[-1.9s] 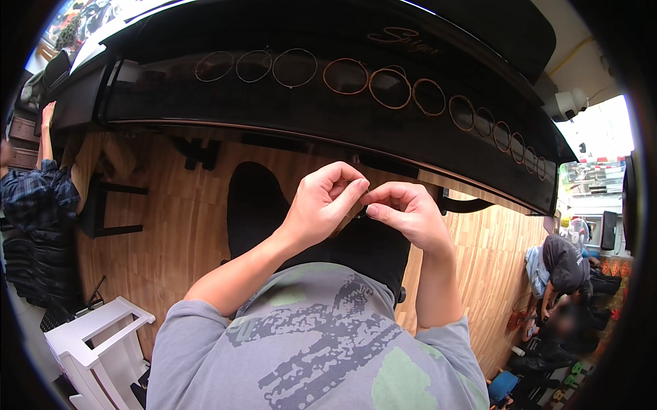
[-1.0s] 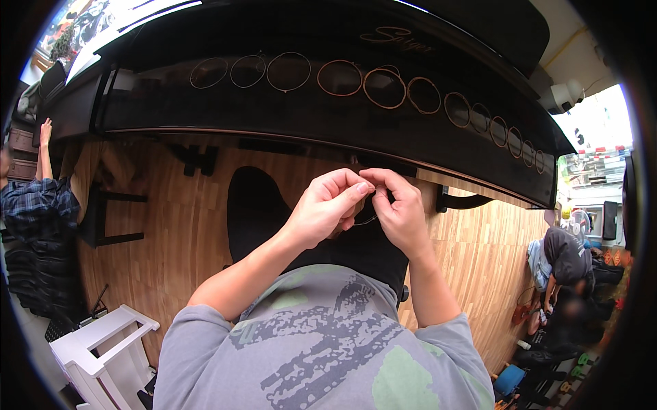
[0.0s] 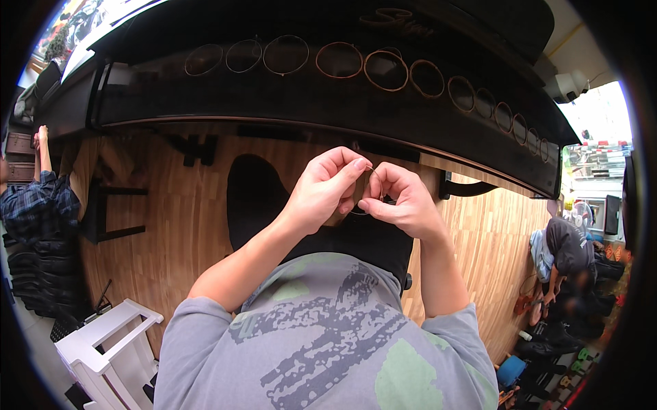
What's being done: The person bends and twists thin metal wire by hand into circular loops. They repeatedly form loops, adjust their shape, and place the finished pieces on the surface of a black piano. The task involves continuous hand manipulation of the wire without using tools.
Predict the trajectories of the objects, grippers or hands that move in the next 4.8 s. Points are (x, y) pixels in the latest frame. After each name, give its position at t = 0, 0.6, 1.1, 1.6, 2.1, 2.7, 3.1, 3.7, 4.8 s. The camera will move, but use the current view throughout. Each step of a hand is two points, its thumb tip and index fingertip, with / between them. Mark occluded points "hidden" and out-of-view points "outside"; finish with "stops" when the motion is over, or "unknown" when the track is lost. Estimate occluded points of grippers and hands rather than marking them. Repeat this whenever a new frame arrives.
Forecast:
small silver wire loop: (361, 192) (362, 189) (360, 185) (358, 187) (352, 175) (358, 178) (361, 181) stops
left hand: (362, 158)/(366, 168) (359, 155)/(366, 164) (367, 159)/(371, 169) (357, 155)/(364, 163) (347, 144)/(354, 151) (351, 146)/(359, 153) (357, 152)/(363, 158) (359, 155)/(367, 163) (353, 152)/(363, 158)
right hand: (364, 199)/(375, 196) (383, 198)/(370, 182) (381, 176)/(373, 159) (370, 193)/(362, 182) (398, 189)/(369, 180) (394, 198)/(369, 190) (370, 196)/(378, 193) (378, 191)/(365, 187) (375, 196)/(378, 191)

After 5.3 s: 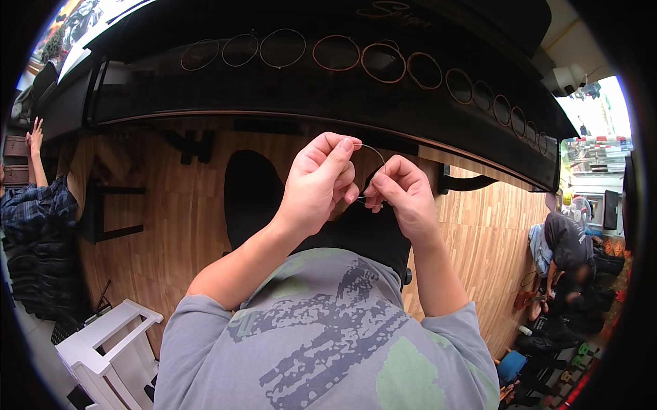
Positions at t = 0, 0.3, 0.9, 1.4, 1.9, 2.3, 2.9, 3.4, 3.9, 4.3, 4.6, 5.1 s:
small silver wire loop: (361, 171) (358, 168) (369, 167) (367, 183) (379, 206) (370, 202) (364, 203) (365, 203) (360, 188) (359, 184) (356, 177) (354, 179)
left hand: (346, 140)/(359, 144) (336, 132)/(351, 135) (343, 150)/(353, 138) (363, 161)/(371, 157) (354, 155)/(375, 176) (366, 189)/(373, 170) (356, 186)/(362, 176) (355, 180)/(365, 166) (372, 177)/(382, 166) (364, 177)/(369, 167) (355, 173)/(365, 168) (343, 175)/(359, 175)
right hand: (378, 175)/(377, 180) (386, 188)/(377, 168) (393, 170)/(391, 173) (393, 164)/(390, 160) (396, 165)/(391, 159) (392, 174)/(388, 165) (379, 180)/(380, 170) (383, 182)/(379, 171) (388, 176)/(402, 173) (388, 175)/(402, 172) (389, 172)/(404, 171) (382, 169)/(396, 170)

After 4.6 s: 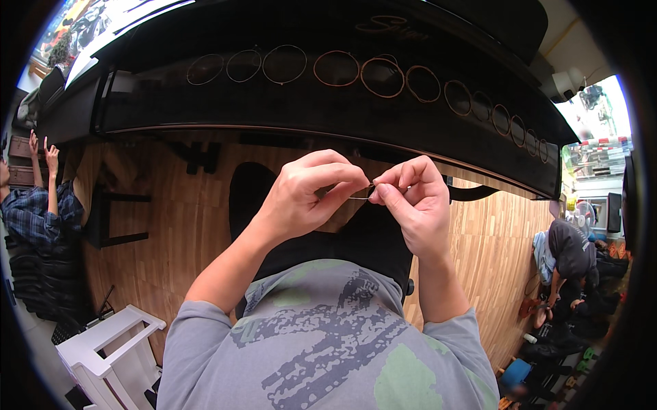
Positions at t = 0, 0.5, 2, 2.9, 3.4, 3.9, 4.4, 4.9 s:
small silver wire loop: (354, 191) (352, 193) (354, 190) (360, 197) (349, 192) (348, 192) (339, 185) (304, 165)
left hand: (354, 187)/(363, 182) (341, 189)/(357, 189) (350, 175)/(352, 154) (353, 186)/(362, 182) (341, 171)/(343, 165) (328, 178)/(334, 193) (314, 168)/(326, 171) (335, 193)/(305, 121)
right hand: (386, 186)/(400, 184) (379, 183)/(393, 184) (380, 175)/(379, 166) (379, 179)/(379, 169) (372, 178)/(370, 167) (367, 172)/(363, 164) (353, 158)/(349, 150) (317, 131)/(315, 122)

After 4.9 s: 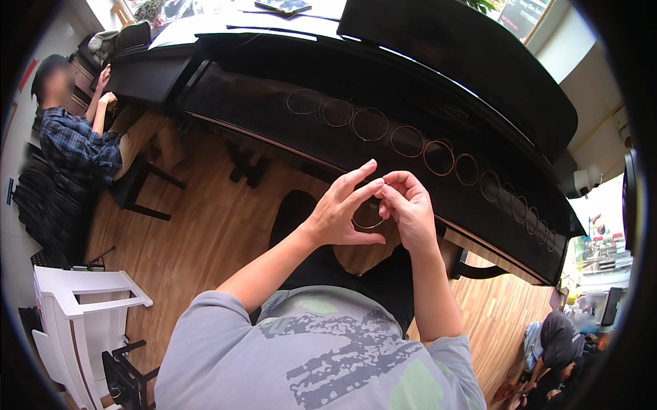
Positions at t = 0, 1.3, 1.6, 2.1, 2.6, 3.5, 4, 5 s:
small silver wire loop: (369, 208) (275, 99) (271, 101) (271, 103) (276, 97) stops
long thin wire with ball end: hidden (249, 41) (249, 41) (249, 41) (249, 41) (249, 41) (246, 32) (227, 76)
left hand: (382, 236)/(383, 177) (290, 104)/(278, 80) (299, 119)/(287, 80) (292, 110)/(281, 83) (284, 105)/(279, 84) (311, 136)/(296, 107) (272, 35)/(263, 30) (209, 117)/(229, 125)
right hand: (386, 186)/(385, 179) (371, 178)/(382, 167) (366, 180)/(379, 167) (366, 180)/(379, 168) (365, 182)/(379, 169) (364, 184)/(378, 170) (364, 186)/(378, 172) (370, 182)/(385, 168)

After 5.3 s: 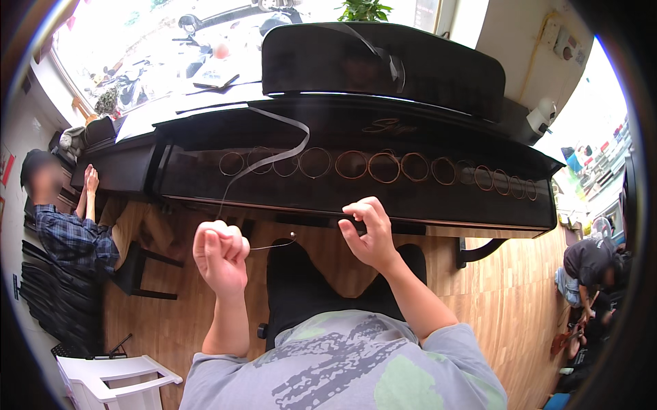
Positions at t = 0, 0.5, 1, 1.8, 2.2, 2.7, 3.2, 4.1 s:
long thin wire with ball end: (228, 190) (382, 304) (371, 297) (370, 281) (370, 272) (367, 269) (337, 273) (347, 255)
left hand: (206, 233)/(225, 242) (337, 311)/(333, 313) (336, 298)/(337, 297) (325, 280)/(330, 281) (324, 272)/(325, 264) (323, 266)/(322, 262) (343, 280)/(349, 278) (353, 297)/(359, 276)
right hand: (345, 221)/(348, 212) (404, 332)/(409, 324) (383, 303)/(374, 309) (398, 287)/(387, 292) (395, 276)/(385, 282) (389, 276)/(380, 282) (352, 296)/(348, 294) (356, 274)/(353, 266)

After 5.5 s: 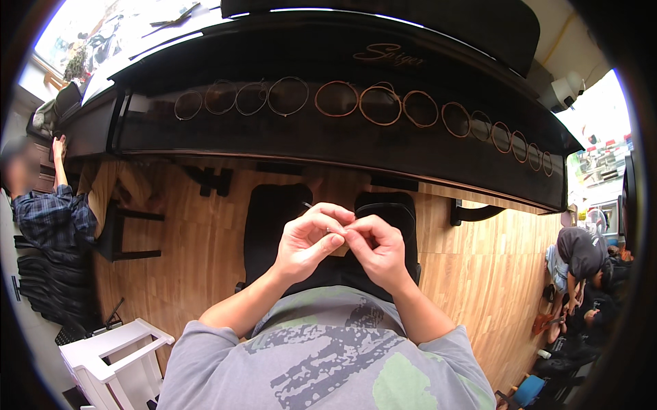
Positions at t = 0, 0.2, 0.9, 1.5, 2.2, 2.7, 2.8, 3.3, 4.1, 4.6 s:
long thin wire with ball end: (331, 219) (339, 221) (353, 216) (358, 223) (448, 221) (395, 206) (372, 201) (311, 191) (373, 193) (370, 171)
left hand: (341, 239)/(342, 235) (338, 232)/(338, 226) (334, 236)/(329, 196) (327, 222)/(340, 221) (441, 244)/(460, 239) (380, 197)/(389, 192) (358, 189)/(365, 182) (317, 189)/(287, 167) (353, 190)/(359, 178) (340, 138)/(341, 139)
right hand: (348, 232)/(348, 232) (334, 243)/(336, 237) (357, 218)/(357, 217) (378, 217)/(379, 220) (452, 212)/(449, 207) (401, 211)/(392, 204) (385, 206)/(377, 202) (336, 191)/(329, 189) (373, 193)/(364, 188) (396, 177)/(388, 175)

